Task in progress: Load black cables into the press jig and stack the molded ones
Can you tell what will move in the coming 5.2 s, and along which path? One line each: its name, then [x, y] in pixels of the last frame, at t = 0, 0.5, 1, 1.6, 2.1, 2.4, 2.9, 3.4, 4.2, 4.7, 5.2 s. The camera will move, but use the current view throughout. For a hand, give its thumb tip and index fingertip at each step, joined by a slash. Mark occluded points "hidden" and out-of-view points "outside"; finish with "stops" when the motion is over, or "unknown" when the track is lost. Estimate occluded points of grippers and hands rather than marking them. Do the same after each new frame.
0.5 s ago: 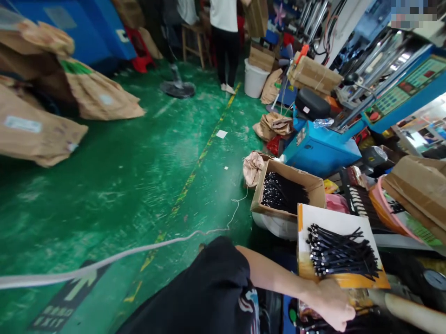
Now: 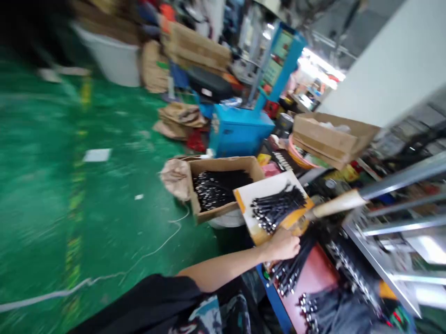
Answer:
bunch of molded black cables: [351, 264] [351, 264] [341, 251] [345, 297] [323, 319] outside [309, 252] [291, 205] hidden hidden hidden
pair of flat black cables: hidden hidden hidden hidden hidden hidden hidden hidden [306, 270] [307, 281] [320, 314]
left hand: [298, 249]/[293, 254] [299, 245]/[297, 248] [308, 249]/[307, 249] [354, 287]/[352, 312] outside outside [295, 262]/[292, 267] [280, 216]/[280, 203] [307, 286]/[298, 285] [327, 278]/[314, 289] [343, 295]/[335, 312]

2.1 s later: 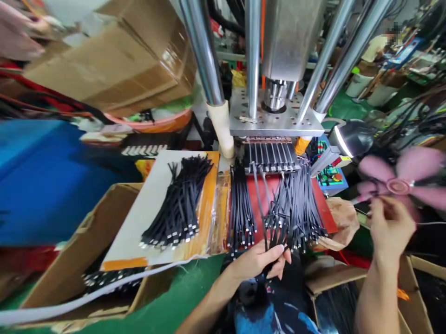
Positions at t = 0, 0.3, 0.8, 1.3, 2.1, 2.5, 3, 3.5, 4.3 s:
bunch of molded black cables: [275, 227] [286, 254] [221, 219] [163, 207] hidden hidden hidden hidden hidden
pair of flat black cables: hidden hidden hidden hidden [248, 214] [254, 221] [264, 243] [268, 213] [252, 194]
left hand: [284, 247]/[287, 264] [281, 276]/[294, 292] [196, 267]/[217, 252] [159, 237]/[152, 220] [247, 234]/[250, 232] [249, 215]/[256, 223] [262, 213]/[272, 221] [266, 209]/[269, 201] [249, 161]/[250, 164]

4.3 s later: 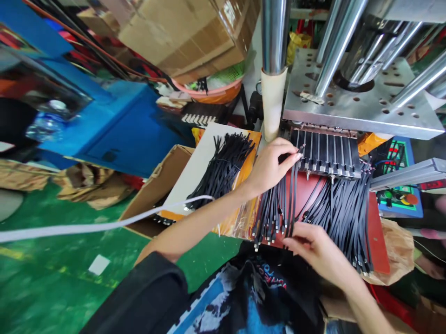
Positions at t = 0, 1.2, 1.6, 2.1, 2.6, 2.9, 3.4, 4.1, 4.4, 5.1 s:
pair of flat black cables: [293, 193] [301, 149] [302, 151] [304, 148] [299, 148] [296, 146] stops
pair of flat black cables: hidden hidden hidden hidden hidden hidden [271, 196] [293, 226] [301, 227] [307, 219]
left hand: [299, 154]/[299, 158] [294, 163]/[297, 161] [293, 175]/[302, 162] [305, 157]/[304, 139] [302, 138]/[302, 133] [273, 197]/[267, 202] [269, 194]/[266, 201] [295, 226]/[290, 238] [298, 252]/[294, 262] [318, 208]/[317, 215]
right hand: [285, 233]/[294, 247] [299, 138]/[300, 137] [302, 137]/[302, 135] [312, 144]/[305, 132] [315, 137]/[309, 130] [308, 207]/[315, 216] [312, 204]/[315, 213] [299, 258]/[307, 273] [303, 253]/[298, 244] [307, 230]/[302, 224]

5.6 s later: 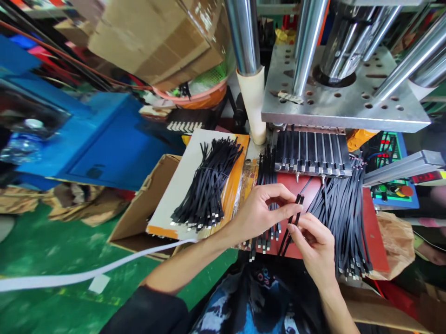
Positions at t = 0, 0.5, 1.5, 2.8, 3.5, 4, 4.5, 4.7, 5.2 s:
pair of flat black cables: [292, 223] [300, 169] [305, 155] [307, 147] [298, 149] stops
pair of flat black cables: hidden hidden hidden hidden [279, 217] [304, 225] [307, 229] [303, 235] [308, 231]
left hand: [305, 209]/[298, 211] [295, 140]/[295, 140] [299, 180]/[306, 164] [306, 139]/[303, 138] [286, 214]/[281, 223] [306, 251]/[296, 264] [304, 257]/[303, 245] [318, 219]/[318, 222] [325, 219]/[311, 216]
right hand: [289, 224]/[287, 229] [305, 178]/[318, 192] [313, 151]/[304, 147] [315, 135]/[311, 126] [337, 217]/[340, 226] [299, 249]/[301, 254] [312, 223]/[315, 239] [306, 229]/[304, 238] [303, 226]/[303, 235]

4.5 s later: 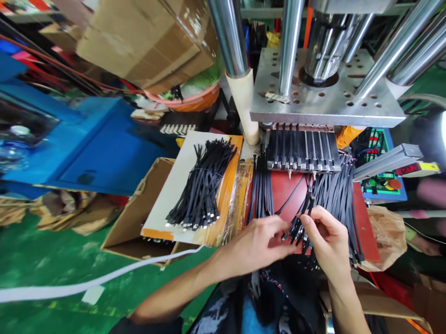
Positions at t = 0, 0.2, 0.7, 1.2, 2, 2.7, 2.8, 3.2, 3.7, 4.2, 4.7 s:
pair of flat black cables: [298, 223] [293, 227] [296, 223] [291, 189] [312, 152] [313, 146] [314, 144] [306, 148] stops
pair of flat black cables: hidden hidden hidden hidden hidden hidden hidden hidden [266, 196] [290, 214] [306, 232]
left hand: [297, 251]/[296, 239] [306, 212]/[307, 215] [313, 211]/[301, 209] [302, 150]/[294, 155] [304, 175]/[306, 165] [311, 151]/[311, 136] [309, 141]/[310, 131] [300, 156]/[295, 158] [270, 194]/[263, 200] [297, 231]/[287, 239] [291, 263]/[287, 270]
right hand: [303, 217]/[307, 232] [297, 223]/[296, 232] [294, 220]/[294, 229] [285, 231]/[293, 246] [307, 139]/[308, 140] [322, 141]/[312, 132] [319, 136]/[313, 131] [325, 155]/[324, 149] [324, 207]/[327, 216] [287, 242]/[290, 257] [301, 229]/[297, 244]

